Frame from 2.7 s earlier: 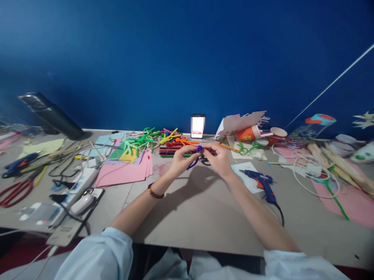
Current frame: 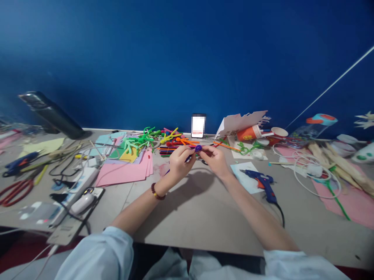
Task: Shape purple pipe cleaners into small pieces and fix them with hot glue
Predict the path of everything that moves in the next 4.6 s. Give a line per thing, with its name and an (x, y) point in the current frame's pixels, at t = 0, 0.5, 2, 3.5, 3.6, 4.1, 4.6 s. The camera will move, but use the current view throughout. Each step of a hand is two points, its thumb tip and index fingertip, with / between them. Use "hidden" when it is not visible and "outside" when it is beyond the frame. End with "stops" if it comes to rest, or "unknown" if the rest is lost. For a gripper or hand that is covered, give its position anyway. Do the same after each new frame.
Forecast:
knotted purple pipe cleaners: (198, 149) (198, 148) (195, 161) (200, 154) (200, 154) (195, 155) (192, 167)
left hand: (195, 153)/(195, 155) (195, 153)/(196, 151) (195, 160)/(195, 161) (199, 154)/(197, 157) (199, 154)/(197, 158) (195, 155)/(195, 156) (191, 165)/(192, 170)
right hand: (199, 152)/(199, 151) (200, 152)/(200, 152) (196, 164)/(193, 156) (201, 152)/(203, 154) (201, 152)/(204, 155) (199, 154)/(198, 152) (199, 163)/(195, 166)

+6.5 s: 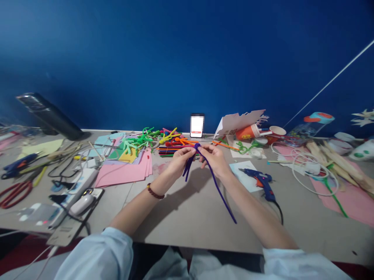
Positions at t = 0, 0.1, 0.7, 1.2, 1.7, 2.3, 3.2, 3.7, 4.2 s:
knotted purple pipe cleaners: (196, 148) (197, 148) (196, 149) (196, 150) (196, 150) (196, 150) (195, 154) (190, 159) (188, 162)
left hand: (198, 150)/(196, 152) (198, 151)/(197, 152) (198, 153)/(198, 154) (197, 154)/(196, 155) (198, 154)/(197, 155) (197, 153)/(196, 154) (194, 155)/(193, 152) (190, 162)/(191, 160) (188, 164)/(188, 163)
right hand: (198, 147)/(198, 148) (198, 148)/(199, 148) (200, 149)/(199, 149) (199, 149)/(200, 150) (198, 151)/(198, 151) (199, 149)/(201, 149) (191, 155)/(194, 157) (198, 153)/(196, 151) (193, 166)/(192, 163)

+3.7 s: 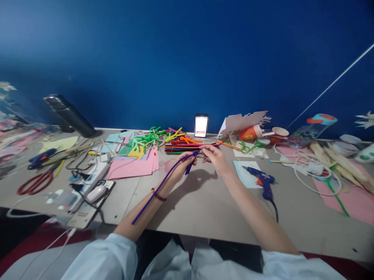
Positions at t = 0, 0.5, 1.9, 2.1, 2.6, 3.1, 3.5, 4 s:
knotted purple pipe cleaners: (195, 155) (192, 158) (198, 162) (198, 163) (199, 164) (196, 164) (195, 167) (197, 169)
left hand: (195, 157)/(195, 157) (193, 159)/(192, 158) (196, 165)/(197, 165) (195, 166)/(197, 165) (195, 165)/(198, 164) (195, 164)/(196, 163) (195, 168)/(198, 168) (197, 170)/(199, 169)
right hand: (202, 149)/(201, 148) (197, 161)/(196, 158) (203, 162)/(202, 163) (202, 163)/(202, 163) (205, 161)/(204, 162) (205, 163)/(204, 162) (204, 165)/(201, 164) (204, 166)/(201, 166)

